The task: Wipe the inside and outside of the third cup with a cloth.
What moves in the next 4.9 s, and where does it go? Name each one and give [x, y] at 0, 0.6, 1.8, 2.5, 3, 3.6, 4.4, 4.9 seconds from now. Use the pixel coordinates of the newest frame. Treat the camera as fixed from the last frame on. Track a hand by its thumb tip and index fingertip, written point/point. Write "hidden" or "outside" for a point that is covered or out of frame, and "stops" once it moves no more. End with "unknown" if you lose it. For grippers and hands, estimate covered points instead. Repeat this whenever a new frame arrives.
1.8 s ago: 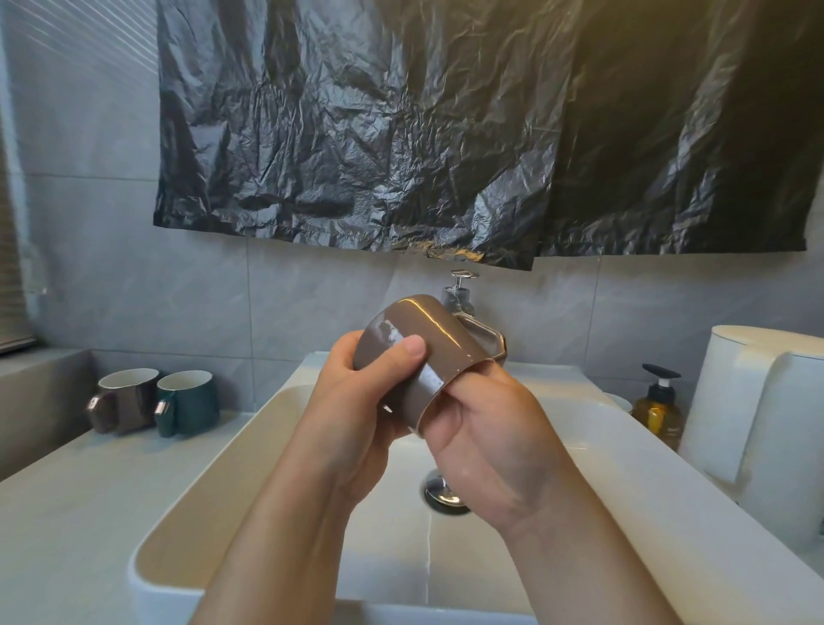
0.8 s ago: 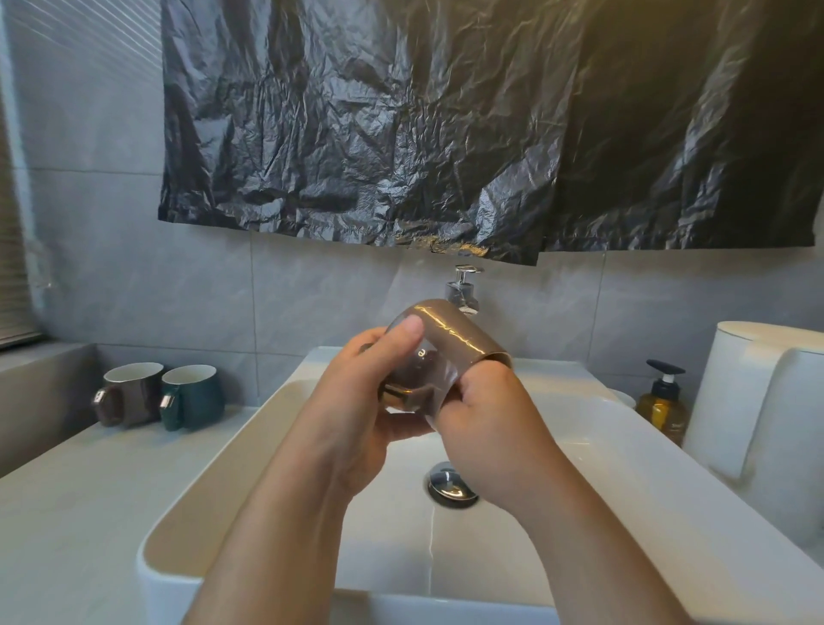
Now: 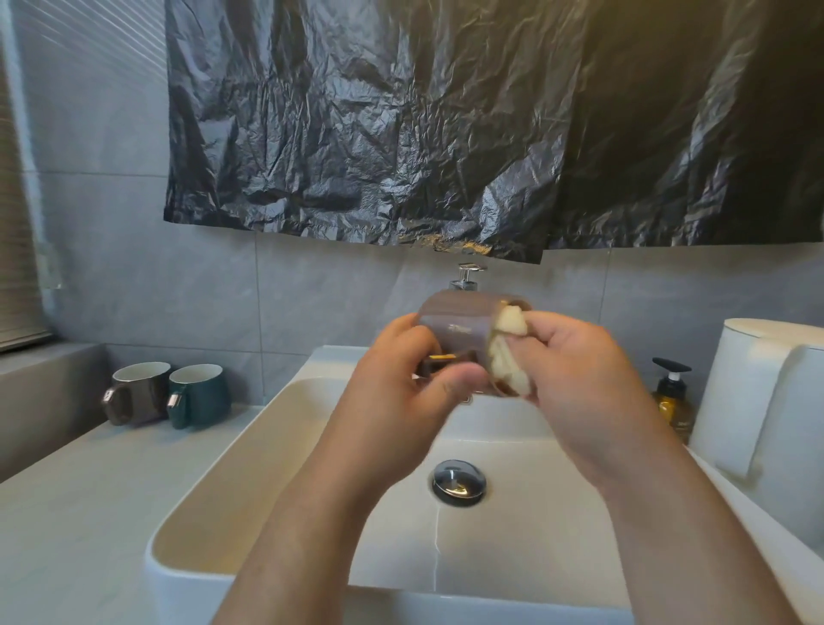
brown ceramic mug: [461, 338] [439, 345] [425, 351] [403, 350] [414, 348] [448, 341] [447, 351] [460, 332]
pale yellow polka-dot cloth: [510, 350] [491, 334] [459, 303] [439, 312] [447, 312] [502, 352] [497, 336] [507, 348]
left hand: [485, 370]/[471, 375] [393, 306]/[424, 347] [410, 302]/[469, 332] [378, 296]/[426, 316] [405, 292]/[448, 328] [376, 297]/[375, 348] [371, 294]/[376, 312] [416, 287]/[376, 287]
right hand: [502, 330]/[475, 325] [480, 322]/[468, 296] [458, 335]/[434, 291] [428, 365]/[410, 302] [436, 355]/[419, 297] [496, 315]/[475, 279] [496, 317]/[463, 289] [505, 307]/[473, 311]

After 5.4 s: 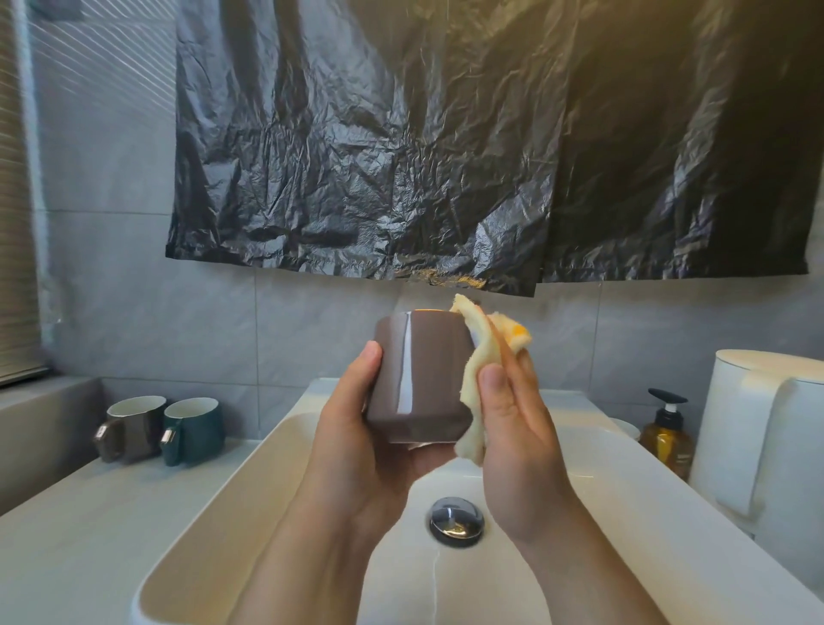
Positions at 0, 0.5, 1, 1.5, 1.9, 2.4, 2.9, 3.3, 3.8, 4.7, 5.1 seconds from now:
brown ceramic mug: [422, 378] [437, 390] [435, 400] [432, 394] [415, 387] [411, 392] [409, 389] [410, 397] [406, 396] [402, 400] [419, 420]
pale yellow polka-dot cloth: [482, 365] [489, 352] [476, 352] [477, 351] [459, 357] [479, 349] [482, 358] [487, 356] [485, 359] [550, 349] [483, 353]
left hand: [384, 348]/[441, 353] [440, 344]/[455, 370] [450, 380]/[450, 375] [435, 373]/[447, 373] [445, 369]/[445, 373] [411, 384]/[427, 359] [421, 387]/[413, 348] [443, 403]/[410, 349] [437, 414]/[399, 346] [423, 412]/[398, 351] [434, 430]/[418, 364]
right hand: [481, 362]/[471, 307] [487, 364]/[478, 334] [486, 373]/[475, 316] [477, 358]/[453, 310] [459, 372]/[457, 322] [478, 362]/[435, 353] [477, 361]/[436, 358] [469, 368]/[454, 340] [463, 367]/[446, 379] [587, 332]/[538, 348] [482, 362]/[463, 372]

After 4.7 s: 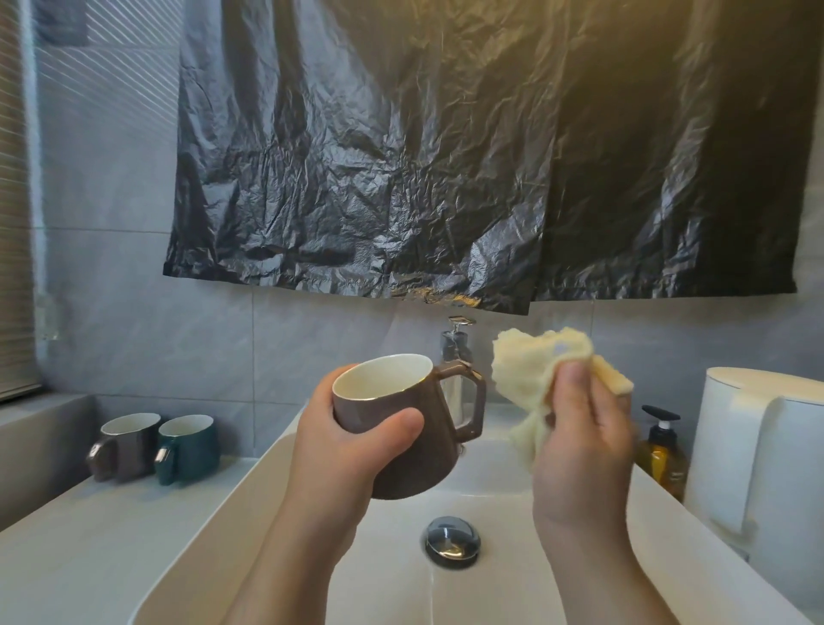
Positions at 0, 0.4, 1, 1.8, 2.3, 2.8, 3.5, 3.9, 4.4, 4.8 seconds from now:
brown ceramic mug: [397, 424] [413, 444] [425, 449] [422, 447] [422, 449] [453, 486] [423, 421] [428, 428] [377, 395] [401, 414]
pale yellow polka-dot cloth: [541, 374] [476, 378] [498, 381] [487, 389] [495, 412] [500, 400] [475, 404] [479, 419] [432, 418] [451, 408]
left hand: [417, 437]/[393, 374] [427, 456]/[412, 387] [442, 442]/[425, 389] [430, 419]/[450, 415] [437, 419]/[457, 409] [453, 462]/[472, 454] [387, 372]/[437, 379] [389, 388]/[436, 396] [381, 369]/[371, 359] [432, 405]/[395, 354]
right hand: [576, 358]/[529, 373] [475, 387]/[456, 396] [495, 379]/[487, 407] [506, 385]/[476, 411] [538, 396]/[494, 431] [514, 372]/[487, 398] [490, 371]/[444, 397] [486, 374]/[442, 387] [436, 405]/[416, 356] [457, 394]/[429, 345]

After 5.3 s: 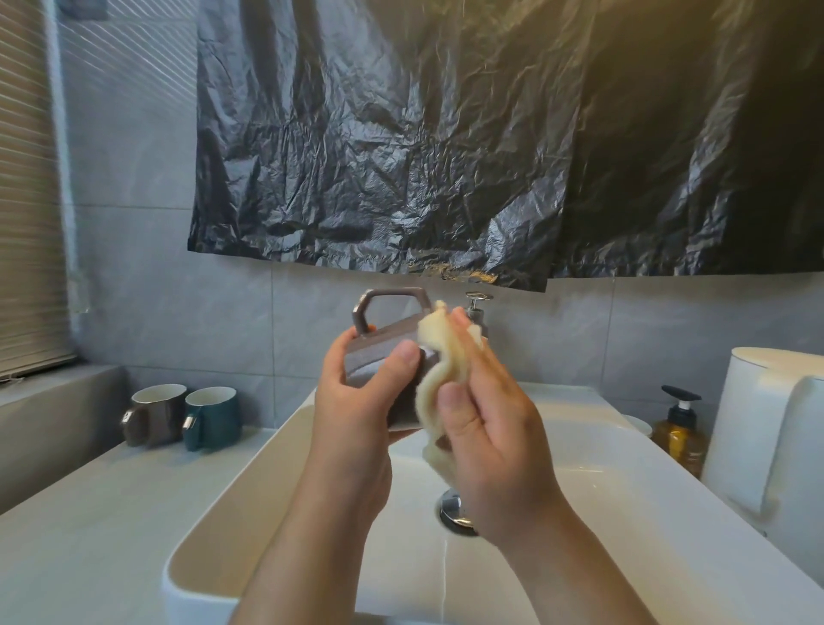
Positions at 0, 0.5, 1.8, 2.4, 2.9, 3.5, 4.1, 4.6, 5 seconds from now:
brown ceramic mug: [390, 371] [378, 371] [419, 387] [403, 376] [445, 407] [459, 411] [466, 416] [449, 407] [436, 403]
pale yellow polka-dot cloth: [440, 378] [419, 377] [483, 394] [453, 420] [504, 399] [510, 414] [527, 395] [501, 410] [486, 395]
left hand: [421, 352]/[392, 321] [404, 346]/[404, 339] [434, 369]/[415, 341] [416, 351]/[391, 328] [463, 413]/[444, 346] [485, 420]/[462, 352] [497, 428]/[469, 352] [490, 417]/[453, 349] [458, 374]/[445, 354]
right hand: [448, 375]/[441, 313] [428, 387]/[425, 319] [499, 348]/[466, 349] [456, 357]/[420, 348] [503, 339]/[464, 324] [502, 340]/[457, 352] [534, 341]/[459, 347] [498, 342]/[460, 336] [488, 343]/[466, 311]

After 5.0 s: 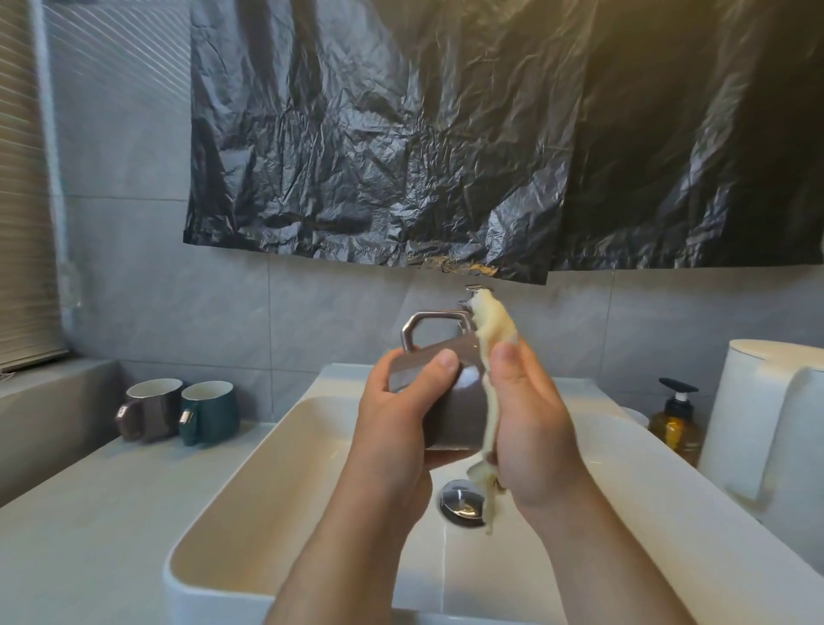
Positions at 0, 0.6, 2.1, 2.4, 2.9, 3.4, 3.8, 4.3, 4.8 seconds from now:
brown ceramic mug: [440, 396] [448, 401] [428, 409] [432, 416] [356, 382] [276, 363] [262, 348] [272, 264] [155, 340]
pale yellow polka-dot cloth: [491, 387] [496, 402] [483, 405] [486, 417] [444, 447] [387, 379] [382, 373] stops
left hand: [463, 366]/[448, 346] [474, 382]/[447, 343] [448, 388]/[448, 374] [446, 397]/[450, 383] [384, 383]/[354, 362] [305, 370]/[271, 341] [288, 361]/[257, 328] [295, 237]/[273, 240] [127, 327]/[166, 321]
right hand: [494, 334]/[470, 302] [503, 334]/[474, 310] [483, 349]/[470, 358] [483, 351]/[476, 367] [448, 395]/[446, 392] [393, 355]/[391, 352] [382, 347]/[385, 350] [329, 257]/[315, 273] [199, 311]/[187, 328]

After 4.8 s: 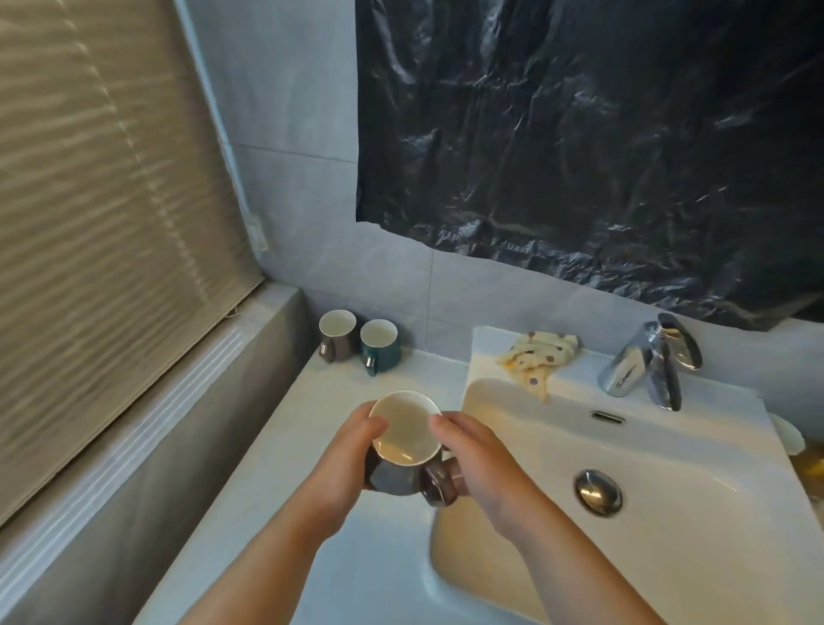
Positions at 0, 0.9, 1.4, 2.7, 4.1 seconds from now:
brown ceramic mug: [404, 442] [414, 360] [421, 357] [407, 347] [416, 351]
left hand: [379, 419]/[403, 413] [339, 342]/[328, 325] [337, 343]/[332, 324] [342, 340]/[340, 317] [342, 340]/[343, 320]
right hand: [431, 416]/[421, 424] [428, 366]/[419, 365] [431, 361]/[428, 365] [397, 339]/[418, 326] [406, 356]/[429, 333]

